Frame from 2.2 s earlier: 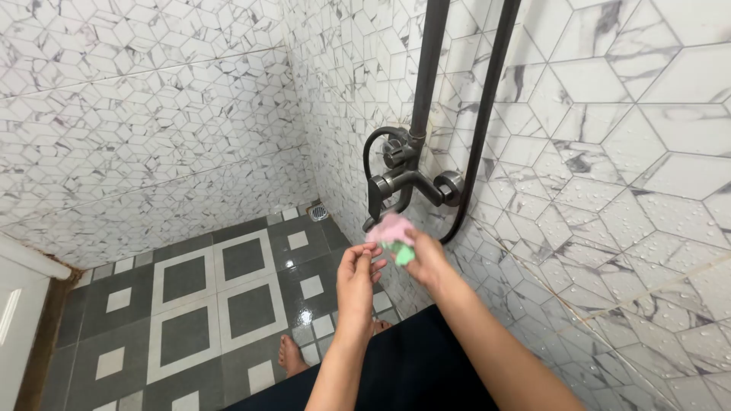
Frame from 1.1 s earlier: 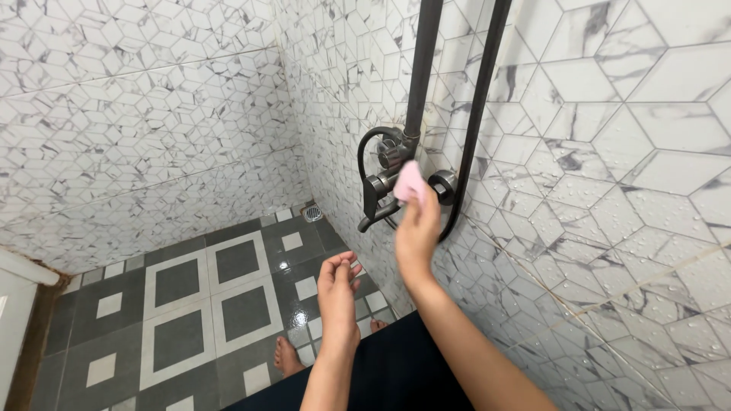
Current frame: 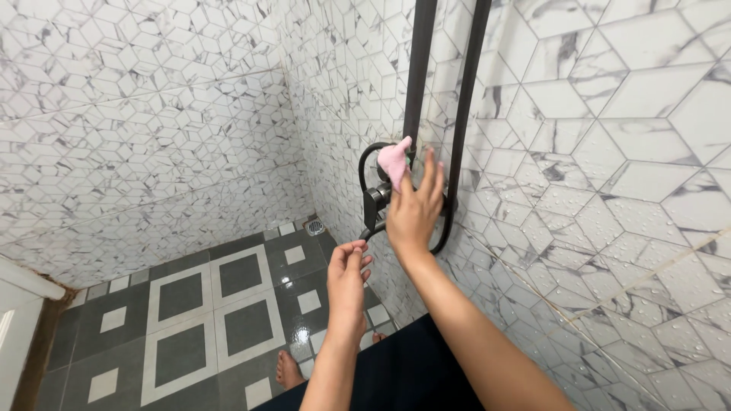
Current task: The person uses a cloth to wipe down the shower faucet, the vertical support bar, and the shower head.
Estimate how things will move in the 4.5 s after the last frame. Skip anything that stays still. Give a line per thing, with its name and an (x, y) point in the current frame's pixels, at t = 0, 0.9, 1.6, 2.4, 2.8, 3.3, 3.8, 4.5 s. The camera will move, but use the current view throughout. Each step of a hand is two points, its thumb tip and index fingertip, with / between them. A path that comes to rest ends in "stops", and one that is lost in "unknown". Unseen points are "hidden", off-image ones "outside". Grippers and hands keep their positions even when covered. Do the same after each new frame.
pink and green cloth: (395, 161) (414, 98) outside (376, 179) (390, 290) (384, 262) (388, 253) (381, 252)
left hand: (357, 247)/(365, 243) (381, 117)/(370, 107) (380, 140)/(374, 133) (383, 207)/(377, 204) (342, 277)/(344, 276) (349, 277)/(351, 273) (344, 280)/(346, 275) (350, 275)/(351, 272)
right hand: (398, 186)/(402, 163) (426, 91)/(405, 69) (462, 15)/outside (402, 202)/(402, 172) (402, 277)/(395, 280) (394, 266)/(385, 261) (398, 249)/(394, 241) (390, 250)/(382, 247)

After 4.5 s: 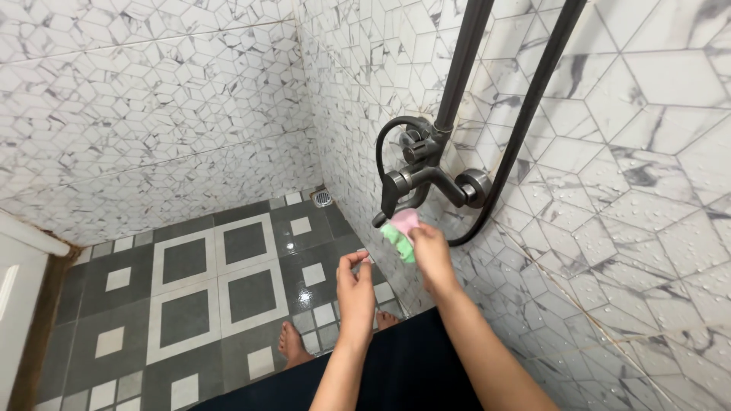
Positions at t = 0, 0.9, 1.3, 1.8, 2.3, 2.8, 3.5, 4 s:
pink and green cloth: (400, 233) (424, 205) (390, 218) (448, 217) (463, 216) (482, 128) (478, 216) (419, 78)
left hand: (366, 260)/(367, 255) (355, 257)/(352, 248) (364, 259)/(362, 251) (377, 259)/(375, 250) (430, 239)/(430, 237) (472, 161)/(464, 151) (468, 227)/(469, 211) (389, 101)/(393, 85)
right hand: (410, 232)/(401, 228) (427, 203)/(421, 197) (406, 216)/(400, 209) (471, 213)/(464, 206) (491, 231)/(473, 207) (500, 236)/(478, 220) (480, 259)/(469, 257) (444, 182)/(437, 179)

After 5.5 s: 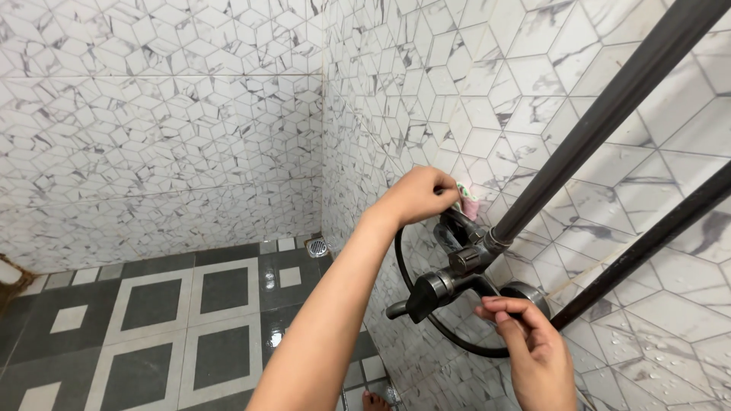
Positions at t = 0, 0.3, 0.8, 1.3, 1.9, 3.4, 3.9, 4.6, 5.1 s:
pink and green cloth: (467, 202) (450, 209) (395, 178) (455, 236) (461, 236) (443, 282) (513, 263) (505, 242) (529, 255)
left hand: (453, 197)/(451, 201) (447, 198)/(440, 221) (380, 178)/(387, 184) (466, 252)/(452, 228) (452, 241)/(451, 232) (437, 274)/(445, 268) (502, 271)/(510, 257) (489, 242)/(491, 254) (518, 264)/(511, 260)
right hand: (501, 317)/(489, 307) (502, 316)/(489, 307) (509, 307)/(499, 297) (500, 287)/(502, 284) (502, 283)/(506, 279) (501, 291)/(502, 289) (503, 296)/(513, 290) (504, 297)/(504, 294) (508, 299)/(512, 298)

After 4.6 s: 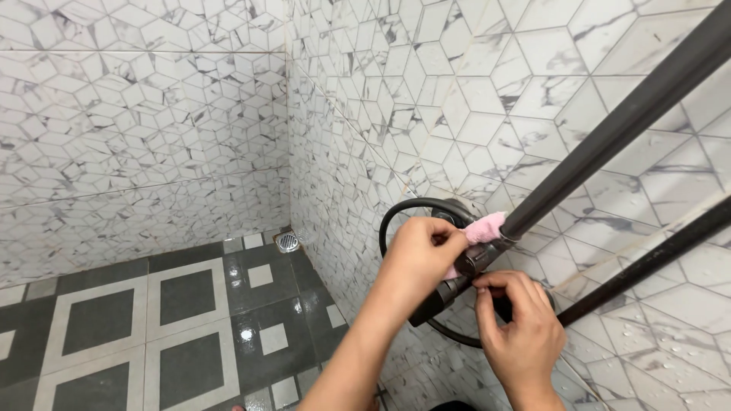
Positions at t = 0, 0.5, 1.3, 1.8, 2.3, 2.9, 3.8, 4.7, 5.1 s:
pink and green cloth: (482, 231) (509, 244) (489, 232) (467, 243) (447, 228) (436, 227) (383, 243) (395, 322) (371, 321)
left hand: (465, 232)/(467, 244) (497, 255)/(489, 251) (467, 228)/(470, 227) (445, 231)/(457, 246) (441, 251)/(450, 235) (435, 240)/(438, 224) (382, 237)/(382, 227) (382, 320)/(389, 309) (356, 321)/(369, 313)
right hand: (482, 288)/(482, 285) (486, 290)/(491, 289) (480, 296)/(482, 294) (486, 301)/(487, 300) (490, 294)/(487, 290) (499, 283)/(500, 283) (536, 292)/(537, 296) (400, 314)/(404, 322) (412, 307)/(411, 317)

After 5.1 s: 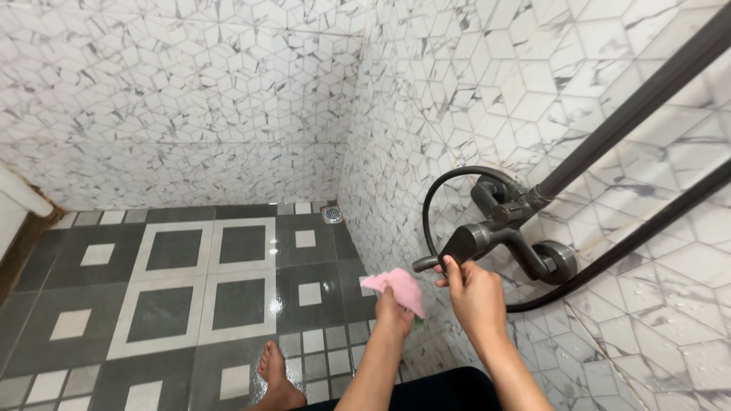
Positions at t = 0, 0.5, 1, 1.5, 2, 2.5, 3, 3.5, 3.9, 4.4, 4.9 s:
pink and green cloth: (399, 289) (407, 268) (380, 251) (535, 196) (485, 183) (530, 217) (532, 206) (517, 208) (528, 225) (514, 199) (565, 193)
left hand: (385, 286)/(397, 282) (397, 267)/(411, 262) (388, 256)/(383, 249) (529, 209)/(525, 201) (495, 187)/(491, 175) (504, 242)/(518, 229) (505, 216)/(516, 203) (504, 212)/(500, 200) (513, 234)/(521, 227) (500, 207)/(506, 193) (569, 216)/(570, 209)
right hand: (444, 260)/(441, 271) (451, 255)/(446, 266) (486, 291)/(490, 271) (540, 287)/(532, 278) (554, 257)/(567, 244) (553, 262)/(577, 250) (561, 261)/(585, 247) (561, 262)/(585, 252) (562, 261)/(584, 249) (552, 261)/(575, 250) (538, 263)/(567, 237)

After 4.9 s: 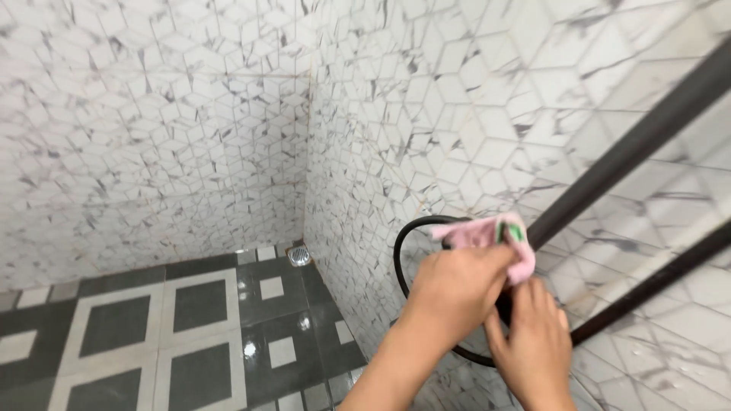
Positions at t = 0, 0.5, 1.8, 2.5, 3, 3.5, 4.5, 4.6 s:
pink and green cloth: (497, 240) (481, 197) (637, 210) outside outside outside outside outside
left hand: (503, 265)/(504, 256) (463, 191)/(476, 182) (639, 208)/(625, 204) outside outside outside outside outside
right hand: (486, 307)/(510, 277) (516, 288)/(514, 262) (616, 294)/(609, 275) outside outside (702, 115)/outside (619, 173)/(638, 147) (614, 183)/(627, 158)

